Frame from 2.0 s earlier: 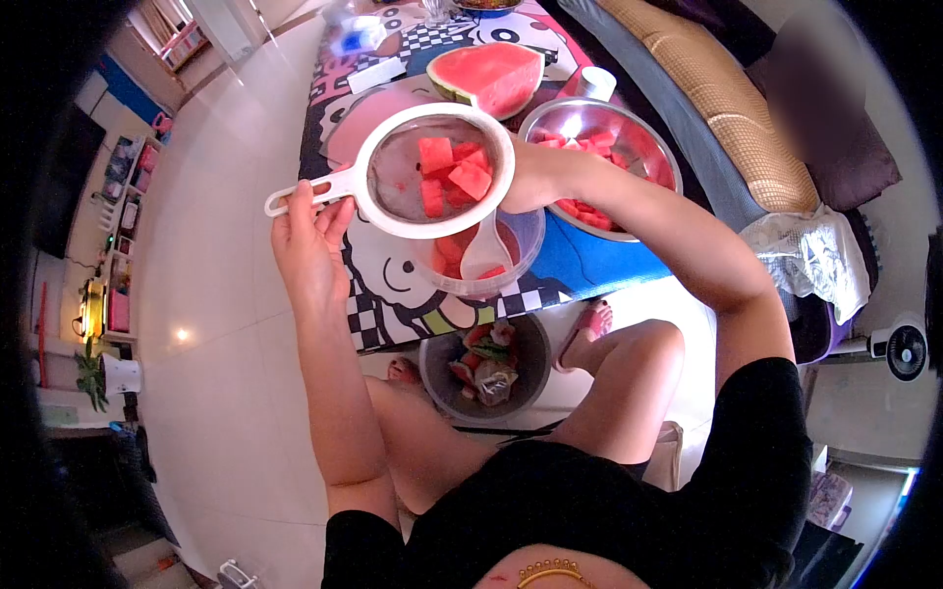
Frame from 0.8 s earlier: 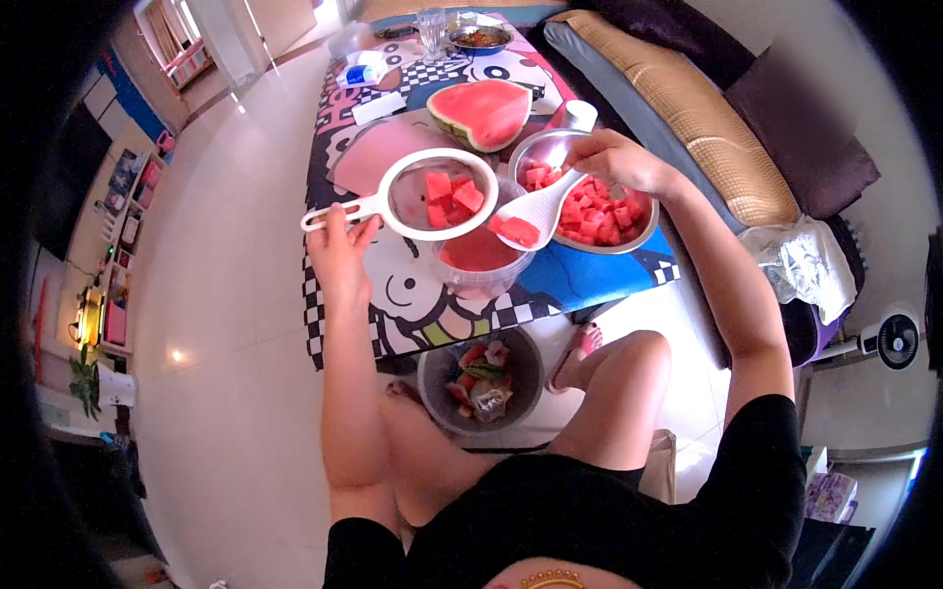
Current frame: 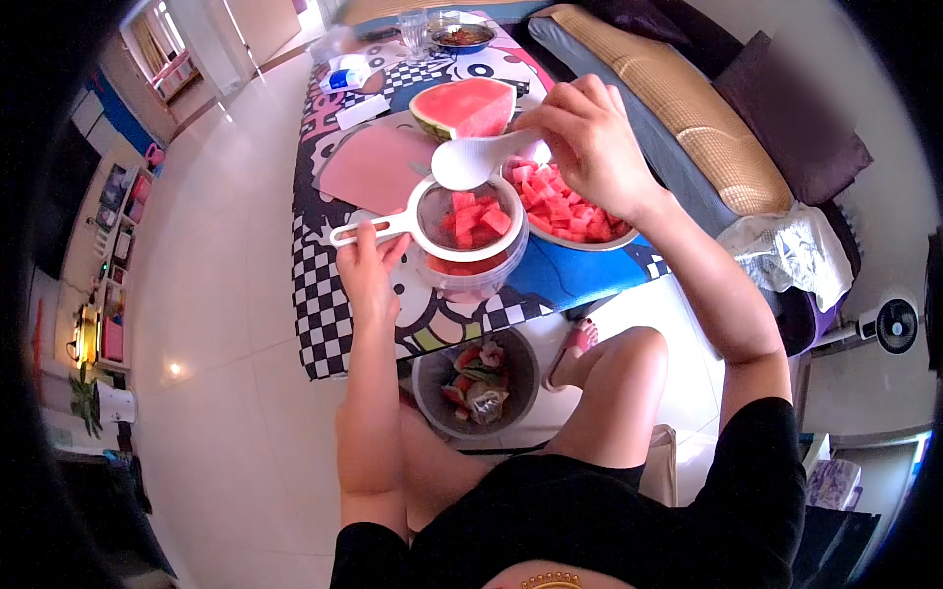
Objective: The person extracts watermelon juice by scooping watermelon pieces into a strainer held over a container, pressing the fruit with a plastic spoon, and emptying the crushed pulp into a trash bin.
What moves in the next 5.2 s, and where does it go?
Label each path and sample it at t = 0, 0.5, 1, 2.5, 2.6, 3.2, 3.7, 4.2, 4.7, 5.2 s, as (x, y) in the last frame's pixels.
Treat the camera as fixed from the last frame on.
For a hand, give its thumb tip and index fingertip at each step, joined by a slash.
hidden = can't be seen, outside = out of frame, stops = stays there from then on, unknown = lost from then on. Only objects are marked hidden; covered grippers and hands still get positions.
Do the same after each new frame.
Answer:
white mesh strainer: (463, 216) (462, 218) (460, 221) (463, 220) (458, 223) (446, 214) (443, 212) (429, 204) stops
white plastic rice spoon: (485, 155) (601, 161) (559, 174) (506, 161) (498, 162) (470, 179) (471, 171) (452, 189) (499, 183) (486, 201)
bunch of watermelon cubes: (477, 221) (474, 223) (473, 225) (478, 226) (470, 223) (455, 220) (449, 218) (429, 221) (427, 219) (419, 224)
left hand: (365, 218)/(381, 222) (365, 221)/(374, 225) (361, 223)/(375, 228) (363, 226)/(376, 232) (359, 228)/(374, 232) (342, 225)/(358, 226) (387, 191)/(386, 170) (379, 184)/(398, 171) stops
right hand: (557, 142)/(534, 123) (638, 155)/(634, 152) (591, 175)/(589, 161) (565, 157)/(549, 137) (560, 163)/(542, 141) (503, 202)/(502, 200) (500, 218)/(491, 216) (502, 205)/(499, 198) (560, 181)/(567, 177) (541, 200)/(557, 197)

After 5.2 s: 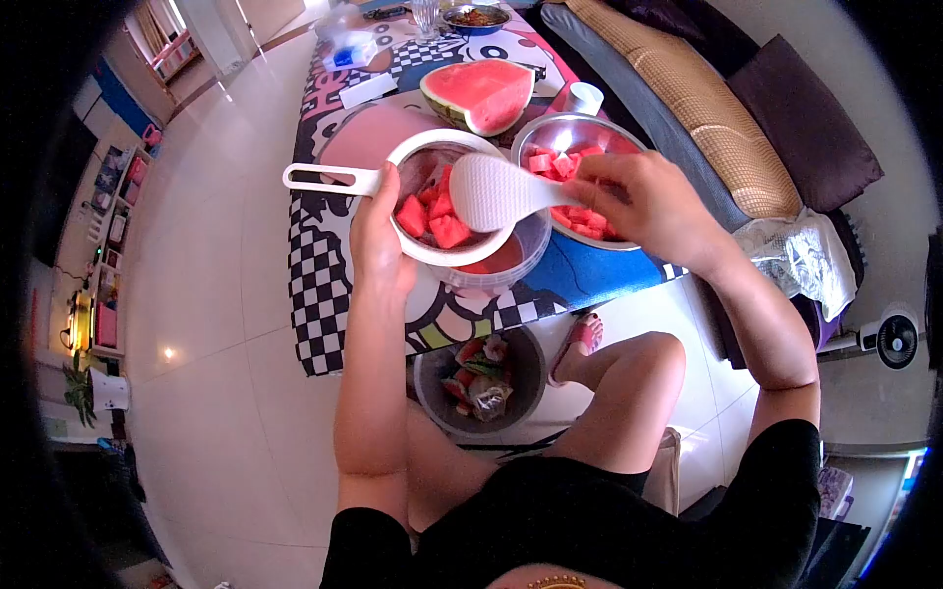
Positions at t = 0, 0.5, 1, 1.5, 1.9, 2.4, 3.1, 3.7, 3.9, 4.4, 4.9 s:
white mesh strainer: (446, 197) (454, 201) (469, 202) (445, 190) (442, 183) (445, 184) (443, 178) (454, 185) (448, 181) (457, 185) (471, 210)
white plastic rice spoon: (513, 193) (512, 212) (502, 212) (505, 155) (504, 168) (489, 207) (518, 151) (492, 184) (486, 184) (508, 189) (494, 201)
bunch of watermelon cubes: (433, 214) (437, 217) (455, 213) (451, 207) (450, 198) (452, 185) (457, 181) (456, 198) (448, 185) (459, 190) (462, 200)
left hand: (386, 161)/(412, 156) (395, 164)/(421, 162) (414, 164)/(436, 162) (383, 165)/(401, 156) (377, 163)/(400, 149) (383, 161)/(405, 150) (378, 163)/(406, 146) (394, 161)/(419, 147) (387, 159)/(414, 144) (399, 162)/(433, 148) (429, 178)/(452, 158)
right hand: (577, 196)/(591, 194) (560, 211)/(582, 219) (538, 206)/(570, 216) (559, 153)/(566, 149) (556, 192)/(560, 194) (528, 220)/(533, 226) (572, 175)/(577, 181) (525, 200)/(552, 205) (522, 202)/(545, 189) (542, 184)/(552, 147) (551, 384)/(542, 382)

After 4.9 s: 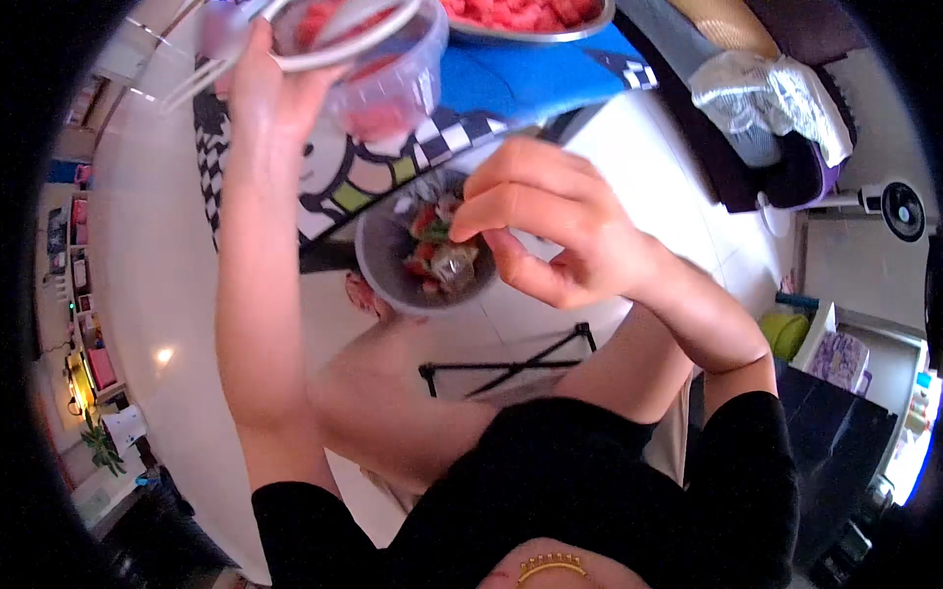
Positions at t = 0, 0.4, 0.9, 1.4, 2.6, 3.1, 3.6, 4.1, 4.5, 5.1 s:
white mesh strainer: (336, 29) hidden hidden hidden hidden (282, 16) outside (298, 16) (296, 25) (282, 6)
white plastic rice spoon: (361, 12) hidden hidden hidden hidden hidden outside (343, 7) (336, 22) outside
bunch of watermelon cubes: (321, 24) hidden hidden hidden hidden hidden outside (290, 19) (289, 24) (277, 5)
left hand: (268, 12)/outside (256, 15)/outside (269, 25)/(280, 15) (250, 62)/(241, 50) (159, 54)/(142, 55) (231, 4)/outside outside (238, 17)/outside (233, 30)/(277, 12) (250, 13)/(276, 8)
right hand: (488, 203)/(470, 199) (535, 282)/(530, 279) (523, 329)/(528, 330) (613, 216)/(619, 222) (566, 168)/(562, 168) (676, 212)/(672, 198) (419, 242)/(368, 222) unknown

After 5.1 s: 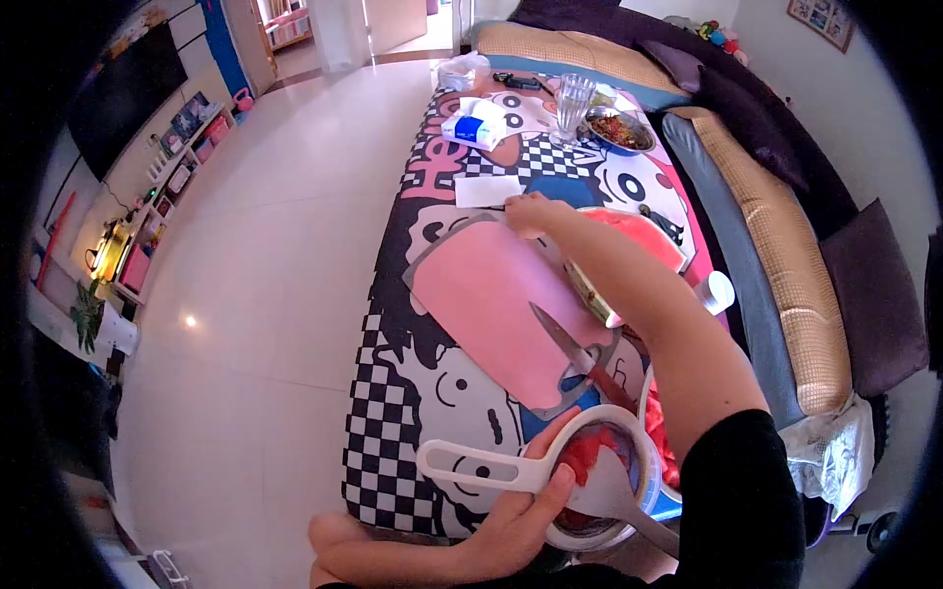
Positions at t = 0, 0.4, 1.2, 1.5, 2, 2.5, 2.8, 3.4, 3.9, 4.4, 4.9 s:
white mesh strainer: (592, 479) (591, 483) (490, 403) hidden hidden hidden hidden hidden hidden hidden (574, 450)
white paper tissue: (488, 191) (593, 210) (576, 548) (568, 583) (550, 556) (541, 558) (536, 558) (555, 549) (556, 570) outside (707, 578)
bunch of watermelon cubes: (586, 459) (583, 470) hidden hidden hidden hidden hidden hidden hidden hidden (583, 441)
left hand: (567, 464)/(570, 415) (552, 464)/(568, 437) (502, 422)/(484, 372) (437, 387)/(421, 331) (407, 396)/(391, 335) (403, 399)/(389, 341) (406, 409)/(390, 350) (412, 421)/(397, 369) (410, 423)/(396, 371) (428, 431)/(411, 380) (535, 473)/(579, 451)
right hand: (521, 229)/(514, 221) (610, 194)/(612, 178) (640, 558)/(642, 552) (617, 502)/(622, 494) (616, 504)/(621, 495) (617, 503)/(621, 494) (616, 503)/(622, 494) (613, 503)/(622, 493) (615, 502)/(624, 492) (613, 500)/(624, 490) (701, 580)/(702, 579)

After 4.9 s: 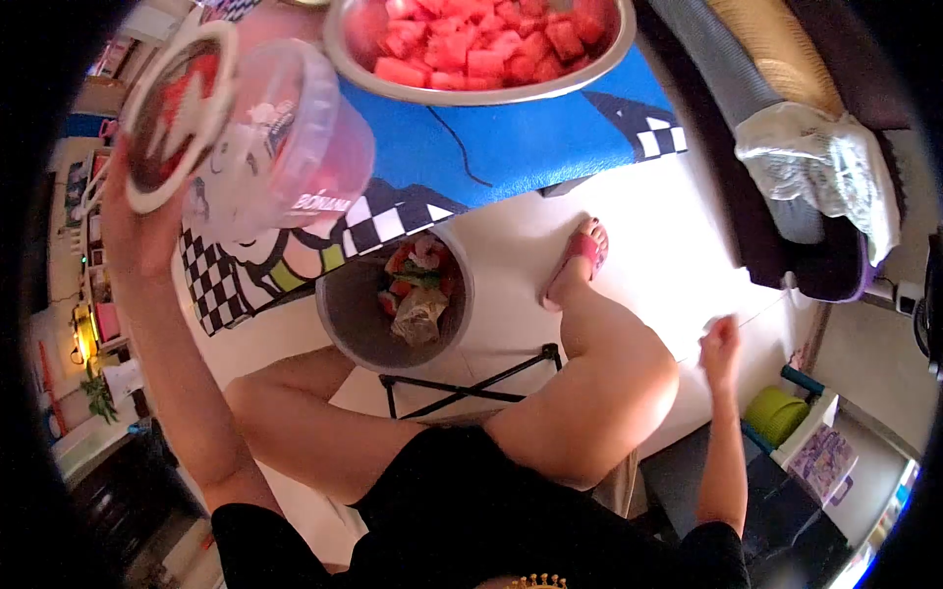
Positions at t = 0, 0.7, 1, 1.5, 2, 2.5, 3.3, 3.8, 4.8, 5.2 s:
white mesh strainer: (177, 115) (197, 106) (168, 134) (158, 144) (166, 131) (147, 129) (157, 127) (150, 129) (194, 92) (203, 95)
white plastic rice spoon: hidden (237, 113) (201, 147) hidden (66, 181) hidden hidden (169, 73) (220, 40) (234, 42)
bunch of watermelon cubes: (183, 100) (193, 101) (167, 123) (169, 164) (169, 142) (156, 147) (171, 154) (139, 105) (188, 72) (195, 75)
left hand: (113, 159)/(144, 112) (153, 124)/(180, 93) (128, 151)/(159, 110) (127, 162)/(162, 112) (144, 173)/(180, 113) (124, 177)/(168, 101) (131, 160)/(175, 93) (124, 148)/(167, 93) (183, 116)/(192, 90) (184, 128)/(199, 102)
right hand: (711, 333)/(712, 332) (410, 203)/(375, 140) (200, 248)/(131, 145) unknown

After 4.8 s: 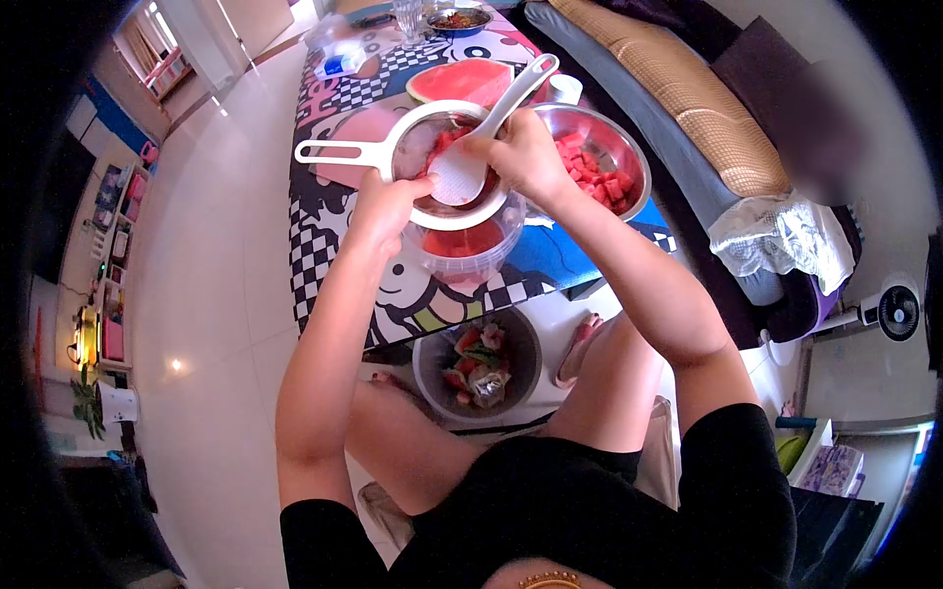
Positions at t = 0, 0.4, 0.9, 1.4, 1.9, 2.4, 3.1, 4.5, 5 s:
white plastic rice spoon: (480, 143) (483, 148) (494, 155) (508, 153) (490, 151) (494, 153) (491, 156) (489, 154) (481, 159)
bunch of watermelon cubes: (445, 147) (446, 152) (433, 165) (436, 165) (430, 157) (434, 157) (431, 163) (429, 165) (431, 186)
left hand: (439, 175)/(430, 159) (440, 182)/(428, 169) (446, 188)/(461, 193) (446, 179)/(459, 180) (456, 180)/(446, 166) (458, 182)/(449, 163) (451, 181)/(441, 158) (444, 177)/(436, 164) (402, 156)/(419, 165)
right hand: (466, 143)/(471, 142) (469, 150)/(476, 144) (482, 144)/(476, 131) (499, 141)/(512, 119) (472, 160)/(470, 145) (471, 167)/(468, 147) (468, 170)/(468, 150) (461, 167)/(464, 146) (487, 150)/(498, 127)

